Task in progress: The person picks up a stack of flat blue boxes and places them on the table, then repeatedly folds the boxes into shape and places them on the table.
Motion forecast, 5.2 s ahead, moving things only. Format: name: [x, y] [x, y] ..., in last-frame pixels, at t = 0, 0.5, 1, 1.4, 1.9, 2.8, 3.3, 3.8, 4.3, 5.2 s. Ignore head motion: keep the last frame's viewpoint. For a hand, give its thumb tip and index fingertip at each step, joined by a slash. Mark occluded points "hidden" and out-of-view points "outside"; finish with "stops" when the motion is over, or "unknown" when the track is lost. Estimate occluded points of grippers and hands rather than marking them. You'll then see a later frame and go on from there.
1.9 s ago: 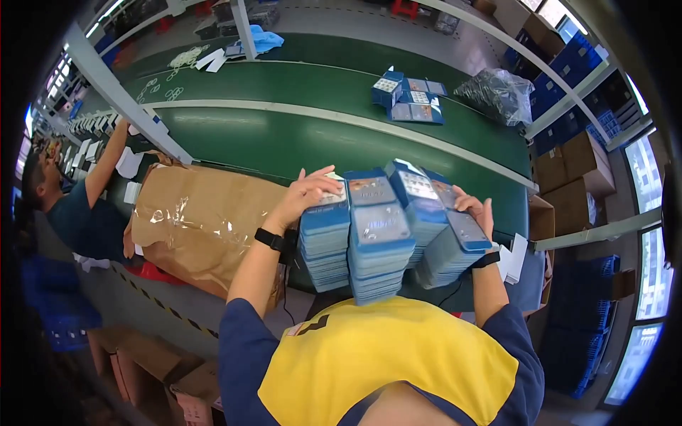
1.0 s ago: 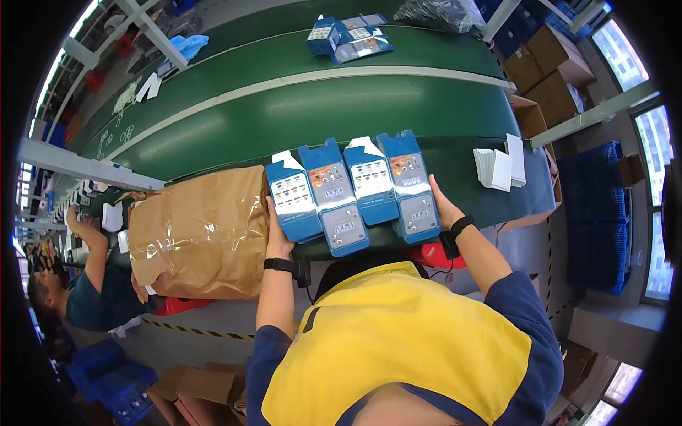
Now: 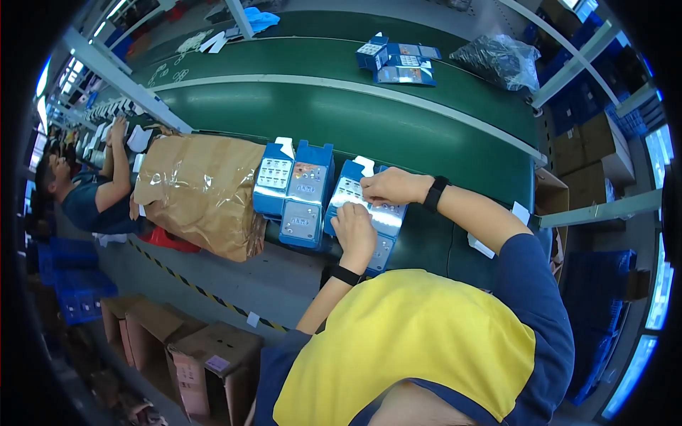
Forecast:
stack of flat blue boxes: [369, 214] [369, 214] [369, 214] [369, 214] [369, 214] [369, 214] [369, 214] [369, 214] [369, 214] [344, 198]
thin binding string: hidden [381, 224] [378, 209] [405, 164] hidden hidden hidden hidden hidden hidden
left hand: [369, 218]/[363, 212] [381, 229]/[377, 229] [377, 219]/[384, 232] [366, 240]/[375, 251] [270, 201]/[268, 199] [268, 209]/[262, 206] [267, 205]/[268, 212] [258, 209]/[269, 218] [317, 206]/[304, 189] [350, 187]/[329, 163]
right hand: [376, 201]/[374, 197] [393, 228]/[391, 222] [379, 197]/[377, 195] [404, 120]/[404, 121] [281, 185]/[284, 183] [268, 201]/[261, 196] [269, 201]/[273, 193] [254, 158]/[263, 158] [416, 141]/[430, 127] [373, 193]/[402, 181]

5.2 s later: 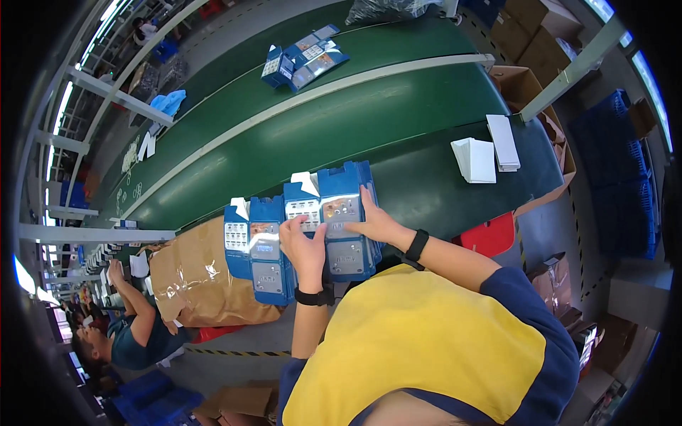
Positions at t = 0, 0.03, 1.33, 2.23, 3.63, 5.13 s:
stack of flat blue boxes: [334, 222] [334, 221] [352, 222] [345, 219] [352, 213] [337, 207]
blue folding box: hidden hidden hidden hidden [354, 204] [454, 131]
left hand: [320, 224]/[290, 214] [322, 222]/[292, 210] [350, 233]/[305, 241] [337, 223]/[293, 205] [336, 210]/[299, 205] [465, 181]/[438, 131]
right hand: [344, 218]/[368, 185] [344, 222]/[367, 185] [370, 226]/[364, 217] [370, 199]/[369, 188] [382, 206]/[376, 172] [486, 168]/[483, 98]

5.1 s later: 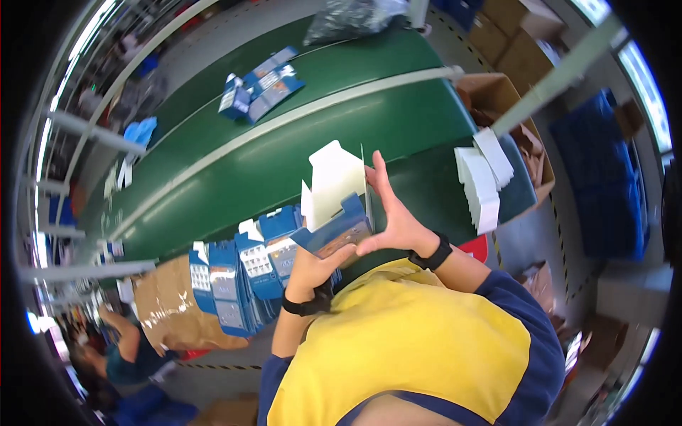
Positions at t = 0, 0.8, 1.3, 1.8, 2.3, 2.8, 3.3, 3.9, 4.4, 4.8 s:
blue folding box: [336, 208] [300, 214] [286, 229] [293, 228] [295, 206] [248, 173] stops
blue folding box: hidden hidden hidden hidden hidden [256, 269] [251, 269] [271, 229] [325, 214] [298, 217]
left hand: [357, 255]/[325, 203] [335, 238]/[308, 212] [325, 252]/[272, 217] [338, 252]/[267, 203] [294, 229]/[285, 202] [253, 276]/[217, 267] [230, 265]/[214, 244] [244, 215]/[235, 218] [334, 234]/[307, 199] [292, 221]/[254, 210]
right hand: [360, 259]/[373, 156] [318, 195]/[300, 168] [302, 222]/[285, 195] [302, 208]/[282, 175] [315, 165]/[304, 172] [294, 184]/[310, 150] [297, 290]/[263, 274] [289, 262]/[277, 212] [323, 223]/[310, 178] [333, 242]/[314, 217]

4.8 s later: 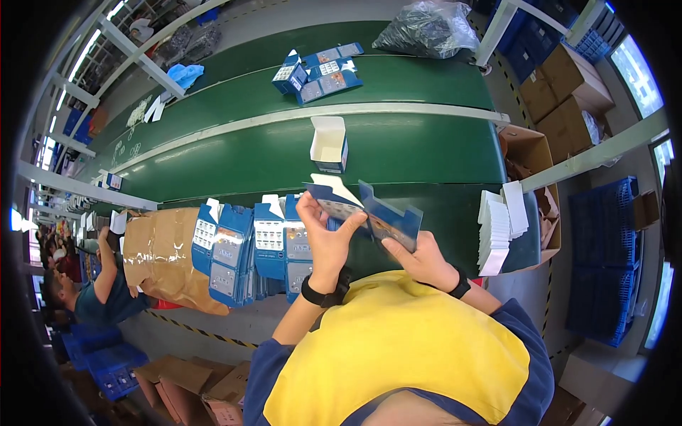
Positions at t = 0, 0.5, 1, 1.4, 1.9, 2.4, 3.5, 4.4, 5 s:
blue folding box: [362, 211] [354, 226] [396, 215] [371, 193] [385, 216] [337, 299] [383, 218] [294, 154] [294, 154]
blue folding box: hidden hidden hidden hidden hidden hidden hidden [289, 238] [349, 216]
left hand: [358, 212]/[319, 189] [340, 212]/[313, 195] [402, 271]/[396, 206] [376, 243]/[343, 187] [376, 238]/[355, 211] [362, 313]/[345, 282] [393, 250]/[374, 194] [277, 246]/[240, 220] [318, 233]/[300, 197]
right hand: [385, 245]/[376, 217] [367, 261]/[372, 216] [391, 244]/[426, 162] [379, 247]/[425, 158] [394, 231]/[395, 164] [367, 286]/[362, 241] [437, 165]/[391, 154] [311, 224]/[316, 218] [340, 260]/[359, 177]

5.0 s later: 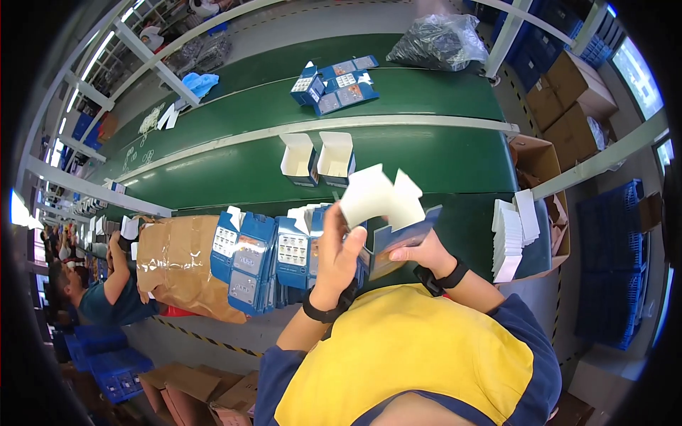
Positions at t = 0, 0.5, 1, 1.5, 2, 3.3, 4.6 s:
blue folding box: [388, 218] [419, 228] [420, 223] [410, 225] [396, 225] [320, 155] [320, 155]
blue folding box: hidden hidden hidden hidden hidden [307, 246] [367, 222]
left hand: [368, 232]/[343, 199] [399, 243]/[371, 188] [411, 248]/[412, 222] [412, 263]/[392, 204] [404, 263]/[380, 201] [298, 254]/[266, 230] [356, 199]/[334, 193]
right hand: [386, 258]/[399, 181] [446, 276]/[426, 169] [452, 213]/[429, 165] [419, 233]/[412, 197] [395, 228]/[388, 194] [350, 209]/[354, 205] [389, 258]/[384, 218]

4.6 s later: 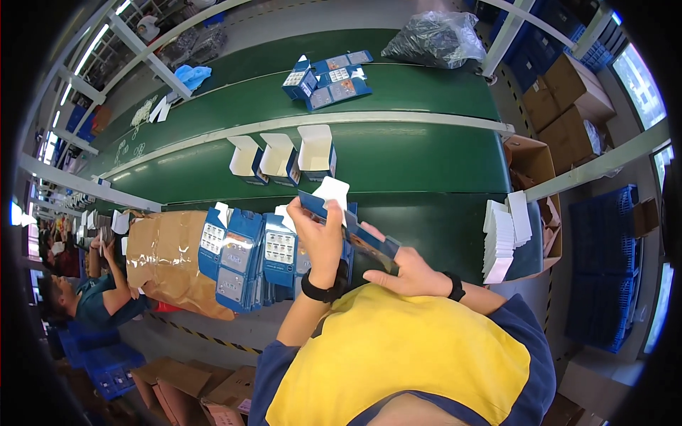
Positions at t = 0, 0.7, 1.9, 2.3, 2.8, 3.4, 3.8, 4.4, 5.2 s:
blue folding box: [350, 226] [374, 219] [393, 206] [393, 215] [379, 228] [386, 233] [376, 224] [311, 158] [311, 158]
blue folding box: hidden hidden hidden hidden hidden hidden hidden [285, 251] [293, 264]
left hand: [339, 202]/[317, 194] [370, 218]/[351, 194] [405, 248]/[377, 201] [397, 252]/[390, 208] [381, 257]/[368, 206] [393, 262]/[346, 196] [362, 253]/[358, 229] [280, 260]/[249, 239] [286, 265]/[252, 254]
right hand: [371, 265]/[366, 222] [384, 264]/[402, 197] [406, 209]/[412, 151] [410, 211]/[406, 164] [377, 223]/[372, 191] [389, 216]/[371, 177] [396, 180]/[370, 177] [328, 187]/[350, 166] [303, 289]/[313, 254]

